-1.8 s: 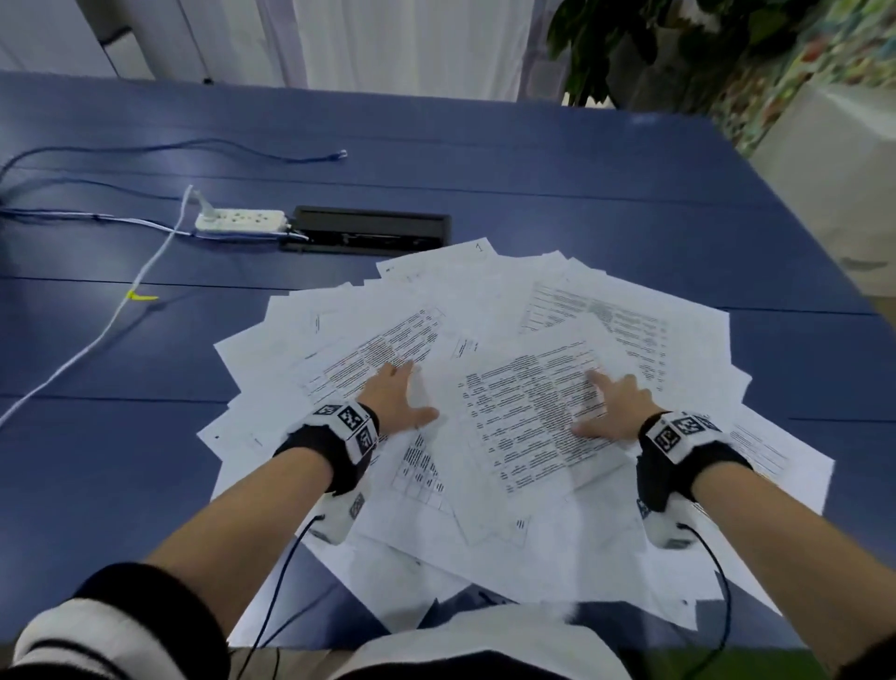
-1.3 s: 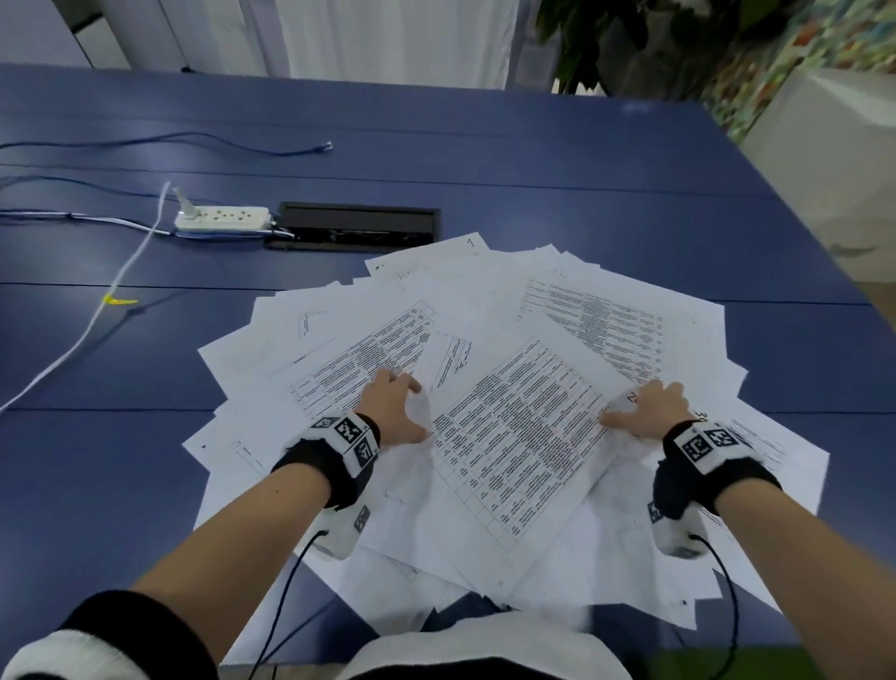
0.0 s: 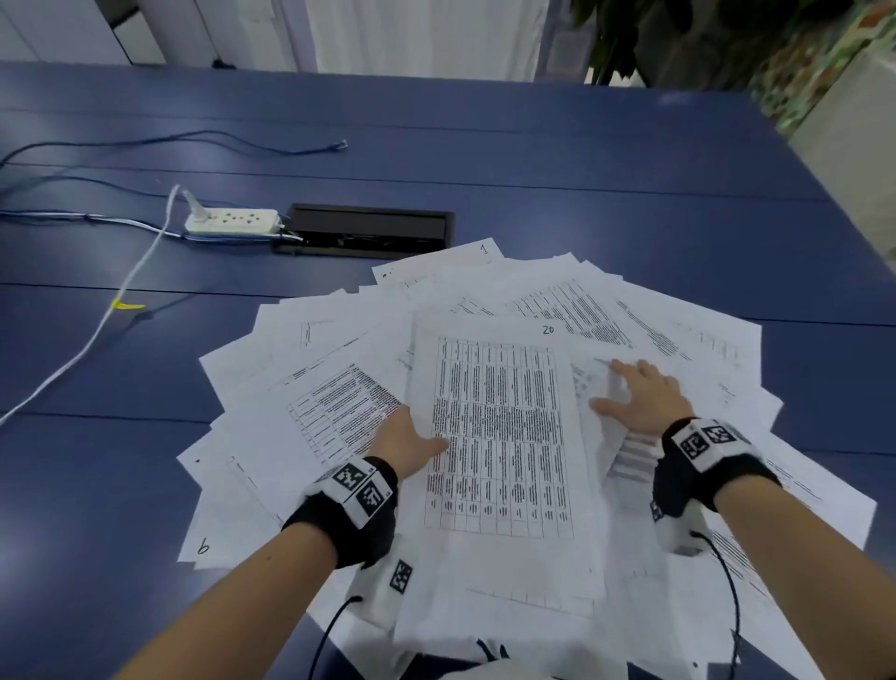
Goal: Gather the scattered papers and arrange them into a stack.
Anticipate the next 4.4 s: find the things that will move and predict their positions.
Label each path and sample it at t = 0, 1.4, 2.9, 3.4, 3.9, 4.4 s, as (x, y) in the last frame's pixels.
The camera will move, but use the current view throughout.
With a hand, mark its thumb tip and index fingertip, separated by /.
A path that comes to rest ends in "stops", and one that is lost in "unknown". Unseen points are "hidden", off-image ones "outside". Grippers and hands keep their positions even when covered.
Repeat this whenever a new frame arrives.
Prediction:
stack of printed papers, top sheet marked 20: (500, 442) (444, 464) (497, 491) (501, 491) (499, 483) (368, 422)
printed sheet with a table: (343, 409) (301, 502) (301, 502) (301, 502) (301, 502) hidden
left hand: (449, 439)/(422, 423) (371, 417)/(364, 438) (441, 449)/(422, 420) (445, 463)/(405, 433) (451, 459)/(437, 431) (319, 393)/(288, 367)
right hand: (591, 398)/(612, 360) (606, 449)/(611, 444) (576, 456)/(601, 450) (560, 468)/(599, 450) (557, 462)/(606, 440) (478, 438)/(507, 414)

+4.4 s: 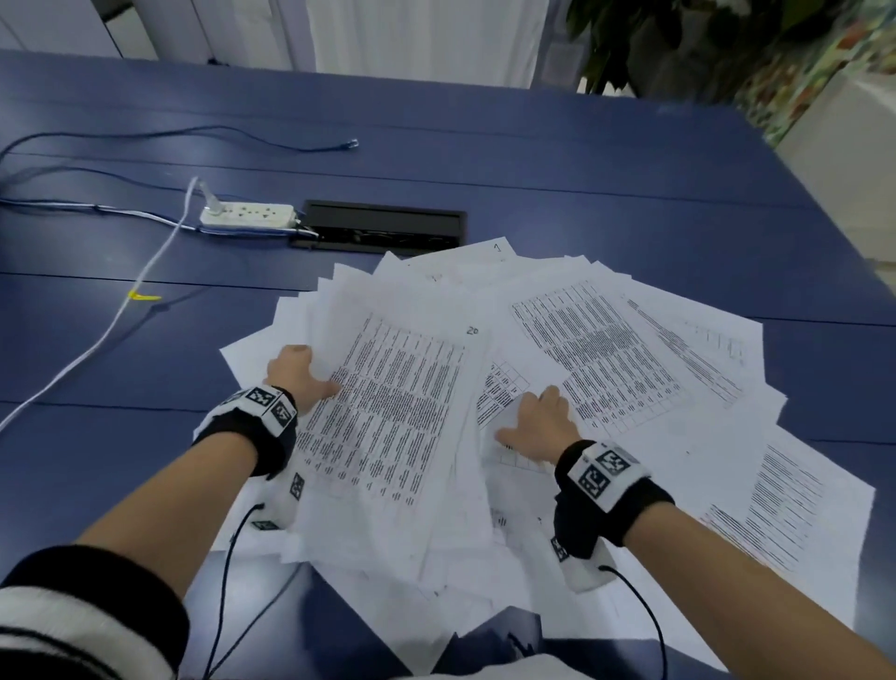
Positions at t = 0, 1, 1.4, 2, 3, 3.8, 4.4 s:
stack of printed papers, top sheet marked 20: (389, 414) (395, 391) (392, 410) (405, 412) (543, 405) (583, 393) (535, 407)
left hand: (343, 384)/(309, 359) (357, 343)/(337, 289) (338, 361)/(335, 344) (353, 379)/(326, 356) (479, 401)/(466, 385) (557, 367)/(495, 360) (491, 380)/(459, 369)
right hand: (501, 428)/(528, 405) (475, 379)/(501, 382) (487, 403)/(514, 384) (481, 383)/(515, 374) (610, 374)/(605, 374) (623, 366)/(650, 339) (621, 392)/(640, 371)

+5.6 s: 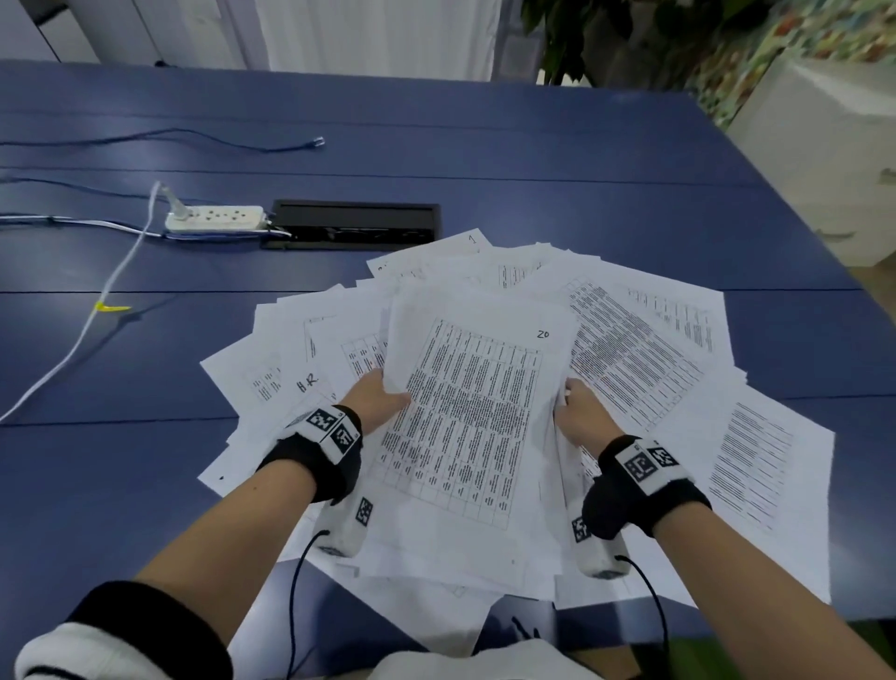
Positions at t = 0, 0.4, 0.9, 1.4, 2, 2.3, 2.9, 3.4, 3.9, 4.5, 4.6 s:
stack of printed papers, top sheet marked 20: (462, 425) (464, 429) (463, 433) (442, 395) (455, 400) (458, 404) (443, 415) (439, 417) (496, 404) (504, 410) (499, 422)
printed sheet with dense text: (627, 353) (627, 353) (627, 353) (577, 323) (545, 343) hidden hidden hidden hidden hidden hidden
left hand: (406, 393)/(388, 378) (413, 395)/(397, 376) (420, 400)/(411, 386) (391, 374)/(377, 366) (398, 387)/(378, 384) (401, 380)/(376, 381) (384, 394)/(356, 371) (387, 396)/(358, 375) (372, 393)/(370, 386) (384, 390)/(379, 386) (398, 399)/(380, 386)
right hand: (557, 403)/(550, 391) (559, 395)/(549, 397) (536, 406)/(545, 388) (565, 383)/(565, 357) (564, 336)/(595, 320) (557, 362)/(555, 361) (523, 384)/(541, 368) (488, 356)/(512, 379) (547, 369)/(569, 348) (552, 376)/(563, 366) (538, 384)/(546, 368)

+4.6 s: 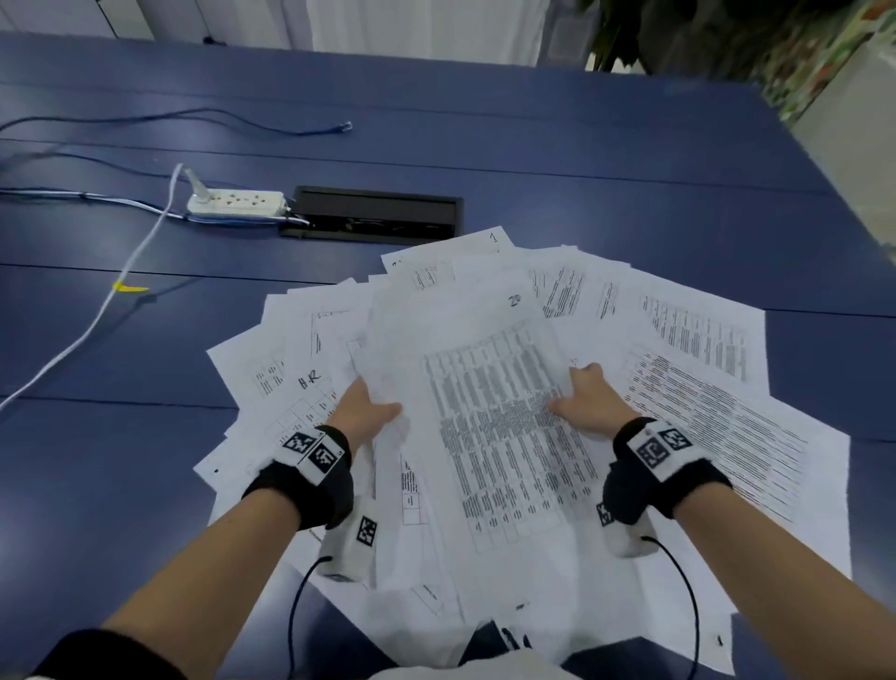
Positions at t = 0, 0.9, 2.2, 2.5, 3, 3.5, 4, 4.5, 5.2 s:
stack of printed papers, top sheet marked 20: (501, 435) (473, 430) (407, 406) (409, 410) (400, 397) (380, 336) (563, 427) (660, 469) (655, 466)
left hand: (398, 402)/(383, 386) (366, 375)/(345, 371) (311, 399)/(313, 366) (325, 391)/(323, 354) (343, 380)/(328, 350) (327, 336)/(329, 299) (504, 411)/(487, 381) (592, 474)/(589, 490) (625, 460)/(599, 478)
right hand: (546, 398)/(558, 380) (523, 406)/(545, 399) (464, 378)/(494, 352) (493, 375)/(492, 347) (465, 363)/(472, 347) (463, 357)/(478, 349) (624, 392)/(623, 385) (690, 417)/(711, 380) (682, 417)/(710, 374)

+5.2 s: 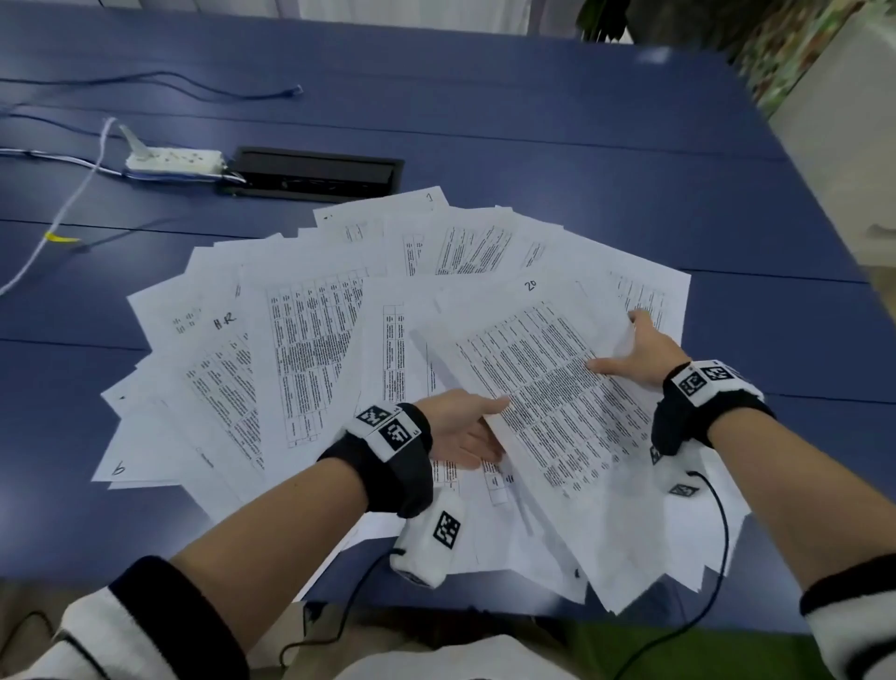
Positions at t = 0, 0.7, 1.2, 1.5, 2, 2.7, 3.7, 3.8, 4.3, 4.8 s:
stack of printed papers, top sheet marked 20: (552, 414) (487, 369) (480, 366) (477, 381) (439, 395) (418, 385) (430, 377) (423, 373) (421, 394) (426, 373)
left hand: (510, 402)/(497, 425) (356, 371)/(333, 344) (374, 370)/(364, 368) (369, 365)/(374, 350) (360, 360)/(342, 323) (364, 356)/(333, 320) (375, 351)/(357, 313) (368, 349)/(354, 308) (368, 367)/(349, 330) (363, 333)/(360, 328)
right hand: (584, 368)/(621, 329) (529, 366)/(553, 350) (551, 346)/(555, 322) (556, 353)/(555, 347) (534, 352)/(550, 343) (508, 340)/(502, 324) (475, 349)/(503, 340) (477, 341)/(502, 340) (464, 373)/(483, 356) (460, 362)/(493, 333)

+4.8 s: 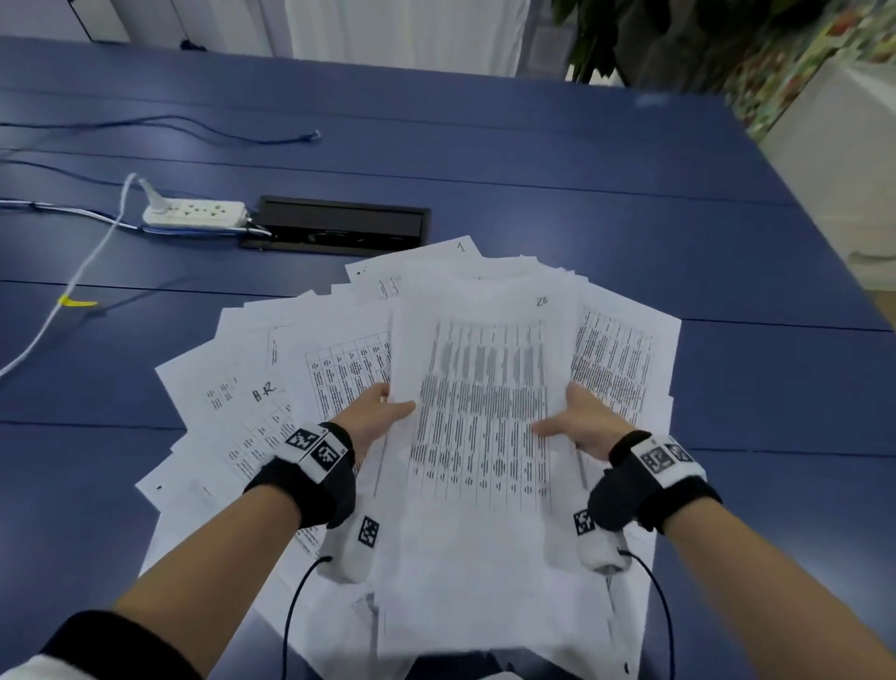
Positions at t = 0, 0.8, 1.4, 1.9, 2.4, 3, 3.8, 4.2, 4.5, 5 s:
stack of printed papers, top sheet marked 20: (479, 442) (480, 433) (475, 428) (466, 427) (473, 423) (473, 423) (454, 411) (441, 417) (413, 433) (425, 441)
left hand: (416, 404)/(406, 393) (441, 397)/(403, 358) (413, 381)/(401, 341) (404, 369)/(389, 341) (417, 361)/(416, 335) (422, 353)/(412, 331) (401, 339)/(397, 332) (381, 355)/(375, 340) (350, 365)/(324, 333) (362, 376)/(350, 357)
right hand: (516, 430)/(540, 392) (525, 386)/(540, 369) (600, 361)/(620, 362) (602, 336)/(603, 336) (585, 343)/(585, 340) (577, 337)/(572, 341) (572, 329)/(574, 334) (541, 348)/(537, 339) (574, 381)/(573, 375) (529, 347)/(535, 353)

